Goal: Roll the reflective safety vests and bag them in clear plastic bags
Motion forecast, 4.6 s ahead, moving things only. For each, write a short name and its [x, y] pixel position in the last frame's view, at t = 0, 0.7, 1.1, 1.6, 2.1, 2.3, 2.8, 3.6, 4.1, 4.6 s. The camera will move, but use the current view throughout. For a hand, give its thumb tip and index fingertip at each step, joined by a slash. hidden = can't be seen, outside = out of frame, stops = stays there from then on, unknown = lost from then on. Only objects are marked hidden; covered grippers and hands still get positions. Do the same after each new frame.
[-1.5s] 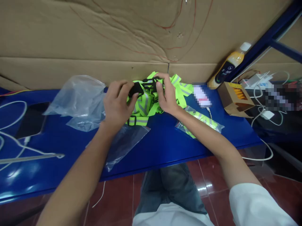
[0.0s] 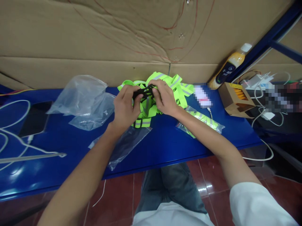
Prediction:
neon yellow reflective strap vest: [145, 105] [145, 108] [145, 104] [147, 106] [144, 100] [143, 98] [143, 97] [136, 95] [140, 91] [141, 91]
left hand: [141, 96]/[142, 91] [143, 96]/[144, 93] [145, 96]/[143, 91] [145, 101]/[147, 95] [150, 100]/[145, 85] [139, 88]/[141, 87] [142, 93]/[142, 87] [139, 89]/[126, 77] [142, 92]/[125, 77] [138, 87]/[134, 83]
right hand: [153, 90]/[147, 87] [149, 94]/[143, 91] [149, 88]/[147, 88] [151, 103]/[150, 93] [155, 83]/[153, 87] [145, 83]/[143, 91] [152, 90]/[146, 80] [145, 92]/[143, 87] [148, 92]/[148, 84] [150, 85]/[146, 80]

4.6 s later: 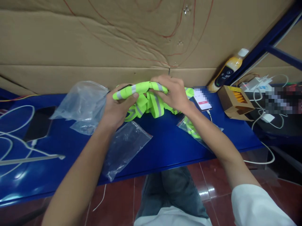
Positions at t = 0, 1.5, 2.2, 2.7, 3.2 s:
neon yellow reflective strap vest: [142, 97] [141, 89] [134, 89] [144, 98] [142, 95]
left hand: [139, 93]/[135, 88] [137, 94]/[126, 78] [133, 92]/[121, 82] [145, 107]/[137, 82] [131, 85]/[135, 93]
right hand: [150, 90]/[147, 85] [148, 90]/[140, 76] [147, 92]/[144, 94] [145, 105]/[146, 89] [145, 96]/[145, 92]

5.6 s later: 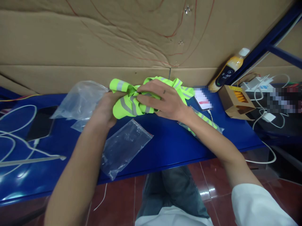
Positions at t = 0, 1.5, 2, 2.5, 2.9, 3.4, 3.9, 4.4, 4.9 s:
neon yellow reflective strap vest: [132, 102] [154, 73] [156, 89] [156, 93] [153, 97] [142, 103] [145, 104] [141, 108] [140, 106]
clear zip plastic bag: [126, 148] [126, 131] [127, 99] [127, 98] [131, 105] [124, 103] [127, 107] [127, 108] [125, 110]
left hand: [132, 90]/[131, 92] [142, 131]/[137, 110] [147, 109]/[126, 80] [147, 114]/[122, 81] [152, 115]/[134, 91] [146, 111]/[128, 93] [151, 117]/[136, 98] [148, 116]/[134, 98] [141, 113]/[132, 100]
right hand: [147, 101]/[133, 101] [158, 76]/[159, 68] [161, 91]/[161, 80] [159, 96]/[160, 85] [158, 104]/[148, 90] [160, 103]/[134, 103] [153, 110]/[136, 95] [140, 119]/[130, 104] [131, 110]/[141, 105]

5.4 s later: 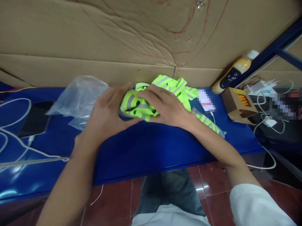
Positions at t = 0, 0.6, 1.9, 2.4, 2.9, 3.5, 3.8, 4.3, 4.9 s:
neon yellow reflective strap vest: [138, 105] [139, 115] [141, 113] [134, 109] [138, 109] [139, 115] [138, 106] [136, 111] [132, 111]
clear zip plastic bag: [123, 112] [130, 114] [131, 116] [122, 112] [131, 115] [131, 117] [121, 114] [129, 115] [127, 115]
left hand: [144, 114]/[134, 86] [145, 113]/[140, 97] [146, 117]/[141, 91] [144, 114]/[136, 90] [150, 119]/[137, 83] [147, 116]/[143, 102] [142, 112]/[135, 97] [148, 117]/[139, 98] [147, 115]/[138, 97]
right hand: [141, 114]/[135, 97] [146, 111]/[136, 110] [149, 116]/[138, 110] [144, 112]/[130, 108] [145, 109]/[132, 107] [143, 112]/[135, 113] [144, 113]/[137, 94] [144, 109]/[137, 108] [140, 110]/[133, 113]

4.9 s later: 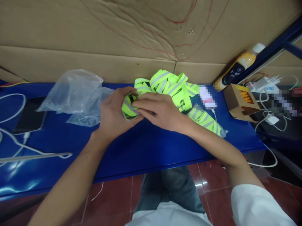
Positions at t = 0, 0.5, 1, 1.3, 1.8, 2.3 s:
neon yellow reflective strap vest: [130, 106] [131, 106] [129, 113] [119, 100] [136, 107] [136, 106]
clear zip plastic bag: [126, 110] [127, 111] [128, 114] [119, 102] [134, 108] [134, 107]
left hand: [146, 111]/[137, 92] [147, 110]/[136, 92] [142, 113]/[145, 101] [133, 98]/[123, 85] [136, 100]/[132, 87] [144, 109]/[134, 87]
right hand: [139, 106]/[132, 109] [138, 105]/[129, 103] [138, 119]/[134, 123] [137, 101]/[133, 94] [134, 96]/[141, 90] [138, 105]/[135, 100]

